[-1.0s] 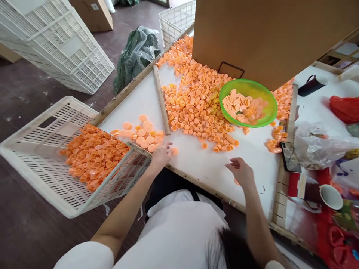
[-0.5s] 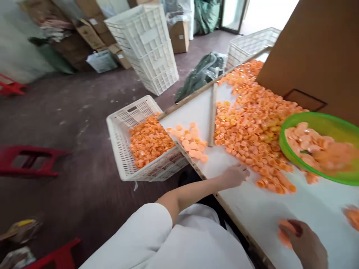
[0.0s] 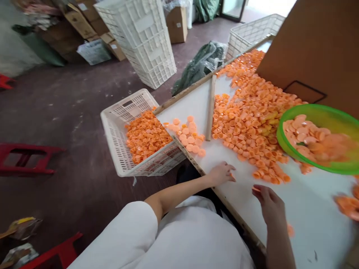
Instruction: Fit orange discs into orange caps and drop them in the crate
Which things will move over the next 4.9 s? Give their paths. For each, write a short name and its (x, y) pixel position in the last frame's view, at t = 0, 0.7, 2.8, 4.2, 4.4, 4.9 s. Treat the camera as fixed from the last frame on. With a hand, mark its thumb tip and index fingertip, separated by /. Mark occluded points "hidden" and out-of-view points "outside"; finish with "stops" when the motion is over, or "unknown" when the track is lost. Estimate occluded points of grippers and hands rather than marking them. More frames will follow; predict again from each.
orange disc: (256, 190) (230, 181) hidden hidden hidden hidden
orange cap: (238, 174) (229, 180) hidden hidden hidden hidden
orange disc: hidden (279, 221) (279, 221) (229, 179) stops
left hand: (236, 183)/(235, 172) (234, 178)/(232, 178) (191, 137)/(190, 133) (229, 181)/(229, 177) (228, 183)/(229, 178) (231, 180)/(229, 178)
right hand: (261, 186)/(255, 187) (230, 176)/(232, 175) (287, 213)/(290, 212) (230, 178)/(231, 180) stops

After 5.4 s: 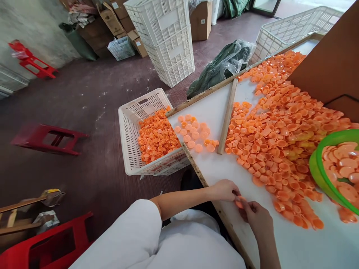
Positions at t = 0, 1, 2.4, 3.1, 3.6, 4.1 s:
orange disc: outside outside outside (301, 268) (307, 265) (254, 215)
orange cap: hidden hidden hidden hidden (236, 169) (250, 207)
left hand: (241, 203)/(240, 200) (232, 207)/(237, 201) (213, 166)/(216, 160) (231, 157)/(236, 154) (238, 177)/(241, 172) (245, 205)/(249, 204)
right hand: (241, 200)/(242, 209) (234, 208)/(238, 209) outside (294, 265)/outside (298, 262)/(310, 263) (263, 220)/(263, 213)

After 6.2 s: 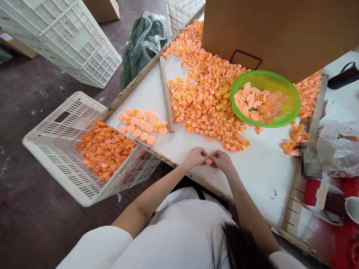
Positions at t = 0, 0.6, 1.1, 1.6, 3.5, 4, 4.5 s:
handful of orange discs: hidden hidden (254, 103) (251, 97) (297, 146) (261, 175) (256, 172)
left hand: (208, 160)/(207, 159) (158, 139)/(158, 134) (207, 149)/(212, 145) (219, 139)/(224, 132) (285, 151)/(303, 138) (254, 177)/(270, 165) (244, 161)/(258, 157)
right hand: (209, 157)/(212, 159) (240, 155)/(242, 154) (274, 131)/(281, 128) (246, 109)/(261, 94) (286, 157)/(305, 141) (265, 180)/(270, 170) (263, 177)/(262, 170)

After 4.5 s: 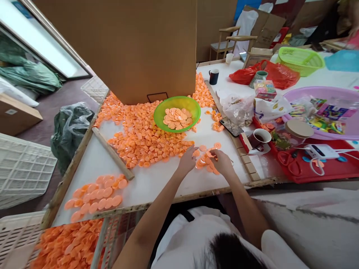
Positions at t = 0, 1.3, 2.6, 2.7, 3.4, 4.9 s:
orange cap: hidden (170, 176) (170, 183) (170, 183) (170, 180) (149, 187)
orange disc: hidden (202, 165) (170, 180) (169, 180) (169, 177) (148, 186)
left hand: (193, 158)/(199, 148) (170, 182)/(169, 175) (168, 178)/(170, 179) (169, 178)/(169, 179) (169, 177)/(169, 179) (146, 187)/(147, 183)
right hand: (212, 159)/(209, 154) (201, 166)/(200, 161) (169, 179)/(174, 179) (169, 179)/(174, 179) (170, 178)/(173, 178) (179, 169)/(182, 168)

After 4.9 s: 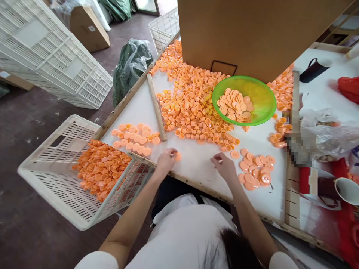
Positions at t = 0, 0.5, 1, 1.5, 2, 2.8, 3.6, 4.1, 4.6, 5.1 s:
orange disc: hidden (229, 157) (214, 160) (200, 161) (198, 162) (198, 162) hidden hidden hidden hidden
orange cap: hidden hidden (213, 179) (213, 179) (213, 179) (213, 179) (213, 179) (204, 165) (201, 175) (202, 172)
orange disc: hidden hidden hidden hidden hidden hidden hidden (243, 160) (215, 166) (215, 168)
left hand: (175, 156)/(177, 153) (181, 140)/(183, 139) (201, 161)/(200, 162) (196, 158)/(197, 160) (199, 163)/(196, 161) (198, 163)/(196, 161) (189, 160)/(190, 153) (205, 166)/(206, 166) (204, 173)/(205, 167) (207, 166)/(205, 167)
right hand: (213, 159)/(215, 159) (231, 160)/(230, 157) (219, 159)/(218, 159) (203, 159)/(204, 162) (199, 161)/(201, 163) (198, 160)/(201, 162) (242, 166)/(246, 162) (243, 159)/(243, 159) (216, 165)/(218, 161) (217, 166)/(218, 162)

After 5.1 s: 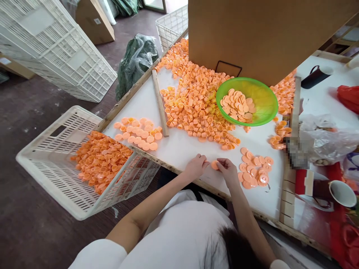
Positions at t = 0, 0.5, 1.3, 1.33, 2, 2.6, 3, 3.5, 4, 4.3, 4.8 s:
orange disc: (215, 165) (215, 164) (204, 163) (204, 163) (204, 164) hidden hidden hidden hidden hidden hidden
orange cap: hidden hidden hidden hidden hidden hidden (186, 134) (199, 163) (199, 165) stops
orange disc: hidden hidden hidden hidden hidden (242, 167) (243, 165) (207, 162) (199, 161) stops
left hand: (208, 162)/(205, 164) (202, 156)/(201, 156) (204, 166)/(202, 165) (204, 166)/(202, 165) (203, 165)/(202, 165) (174, 144)/(174, 139) (187, 138)/(189, 135) (197, 164)/(201, 158) (199, 162)/(198, 162) stops
right hand: (217, 163)/(218, 160) (217, 162)/(218, 160) (204, 163)/(206, 165) (204, 163)/(206, 165) (205, 161)/(207, 164) (240, 168)/(243, 165) (241, 164)/(242, 165) (208, 161)/(209, 161) (200, 162)/(203, 163) stops

